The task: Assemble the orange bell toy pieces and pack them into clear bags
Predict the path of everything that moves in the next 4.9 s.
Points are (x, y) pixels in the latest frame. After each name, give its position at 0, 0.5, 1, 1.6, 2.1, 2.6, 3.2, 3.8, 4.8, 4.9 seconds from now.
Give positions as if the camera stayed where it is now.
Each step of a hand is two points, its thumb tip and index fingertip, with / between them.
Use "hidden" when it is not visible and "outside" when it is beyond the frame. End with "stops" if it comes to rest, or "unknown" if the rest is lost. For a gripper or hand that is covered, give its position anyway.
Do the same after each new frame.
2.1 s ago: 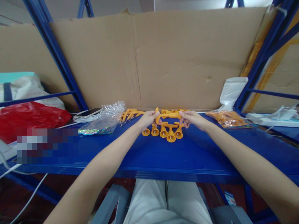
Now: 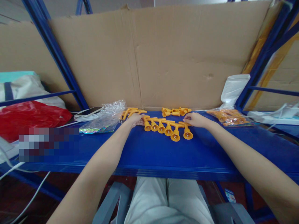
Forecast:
orange bell toy with T-handle: (146, 123) (145, 124) (145, 124) (145, 124) (146, 124) (145, 124) (136, 122) (136, 122) (133, 123) (133, 123)
left hand: (145, 115)/(147, 117) (145, 117)/(144, 120) (143, 116)/(144, 118) (143, 115)/(142, 115) (141, 115)/(142, 116) (147, 119)/(143, 119) (138, 117)/(138, 116) (140, 118)/(139, 118) (136, 118)/(137, 118) (136, 117)/(137, 118)
right hand: (184, 120)/(184, 122) (185, 119)/(180, 121) (179, 123)/(171, 121) (168, 121)/(161, 117) (159, 120)/(153, 118) (157, 120)/(150, 120) (158, 117)/(153, 118) (189, 116)/(180, 114) (213, 111)/(209, 111) (211, 112)/(207, 112)

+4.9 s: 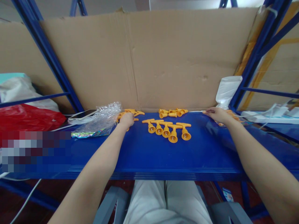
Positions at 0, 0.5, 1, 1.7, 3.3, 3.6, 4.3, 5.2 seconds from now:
clear bag with colorful header: (96, 123) (96, 123) (96, 123) (96, 123) hidden (95, 124) (95, 107) (98, 105)
left hand: (133, 119)/(134, 120) (139, 119)/(138, 119) (150, 121)/(151, 123) (148, 120)/(149, 122) unknown
right hand: (207, 113)/(203, 113) (200, 118)/(195, 119) (182, 125)/(178, 123) (173, 123)/(168, 122) (146, 124)/(143, 124) (147, 122)/(145, 121) (166, 119)/(161, 117) (122, 111)/(120, 100)

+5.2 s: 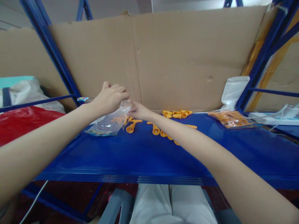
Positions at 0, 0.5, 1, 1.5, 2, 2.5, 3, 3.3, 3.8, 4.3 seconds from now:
clear bag with colorful header: (104, 107) (112, 90) (163, 32) (179, 98) (180, 103) (179, 104) (177, 106) (172, 115) (175, 137) (174, 143)
left hand: (122, 96)/(125, 101) (125, 125)/(124, 117) (126, 126)/(124, 121) (140, 116)/(140, 109) (116, 114)/(105, 110) (91, 119)/(79, 120) (121, 103)/(116, 103) (159, 104)/(159, 106) (164, 120)/(164, 121) (162, 114)/(161, 116)
right hand: (127, 113)/(124, 102) (127, 97)/(123, 100) (179, 52)/(170, 58) (198, 108)/(192, 105) (198, 112)/(192, 108) (198, 112)/(192, 109) (195, 115)/(189, 111) (190, 124)/(183, 119) (192, 116)/(187, 110) (188, 120)/(188, 112)

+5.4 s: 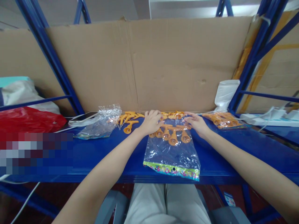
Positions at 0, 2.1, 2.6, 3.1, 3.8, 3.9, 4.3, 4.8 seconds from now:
orange bell toy with T-handle: (152, 133) hidden (168, 130) (172, 128) (176, 126) (176, 126) (176, 122) (171, 120)
orange bell toy with T-handle: (159, 132) hidden (175, 131) (179, 130) (183, 129) stops
orange bell toy with T-handle: (166, 133) hidden (183, 133) (187, 132) (192, 131) stops
orange bell toy with T-handle: (173, 137) hidden (192, 135) (196, 135) (201, 134) stops
orange bell toy with T-handle: (185, 134) hidden hidden hidden (209, 134) stops
clear bag with colorful header: (171, 147) (162, 137) (185, 134) (197, 129) (162, 142) (163, 142) (163, 142) (163, 144)
left hand: (162, 121)/(162, 119) (153, 120)/(150, 122) (167, 121)/(167, 122) (169, 116)/(170, 117) (146, 124)/(148, 126) (147, 124)/(149, 126) (148, 125)/(149, 127) (152, 122)/(153, 124)

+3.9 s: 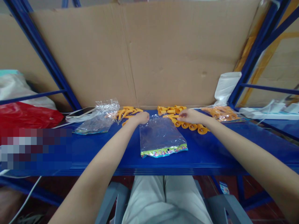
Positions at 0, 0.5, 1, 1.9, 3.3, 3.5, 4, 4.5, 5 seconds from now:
orange bell toy with T-handle: (175, 120) (175, 116) (170, 115) (160, 111) (155, 126) (154, 130) (153, 133) (151, 136) (149, 129)
clear bag with colorful header: (162, 136) (162, 137) (162, 139) (170, 138) (161, 142) (161, 142) (161, 141) (160, 143) (157, 132)
left hand: (146, 119)/(147, 121) (147, 120)/(148, 122) (150, 117)/(152, 119) (153, 116)/(154, 118) (154, 113)/(156, 115) (154, 114)/(156, 115) (154, 114)/(156, 114) (153, 114)/(155, 114) (153, 112)/(154, 108)
right hand: (179, 118)/(179, 119) (174, 119)/(171, 117) unknown

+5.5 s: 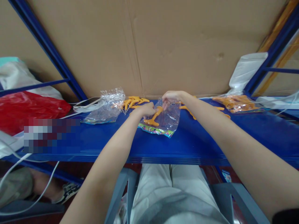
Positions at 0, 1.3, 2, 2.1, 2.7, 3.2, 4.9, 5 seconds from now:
orange bell toy with T-handle: (155, 116) (156, 120) (156, 122) (156, 122) (155, 121) (154, 122) (154, 119) (154, 119)
orange bell toy with T-handle: (223, 113) (223, 113) (223, 113) (223, 113) (225, 114) (228, 103) (180, 82) (177, 82)
left hand: (158, 111)/(155, 110) (163, 108)/(154, 105) (159, 109)/(154, 104) (158, 110)/(153, 105) (158, 109)/(153, 102) (159, 108)/(154, 101) unknown
right hand: (162, 103)/(160, 106) (157, 102)/(156, 104) (191, 86)/(189, 85) (206, 88)/(204, 87) (214, 115)/(216, 113) (218, 100)/(224, 98) (186, 77)/(188, 75) (183, 77)/(185, 76)

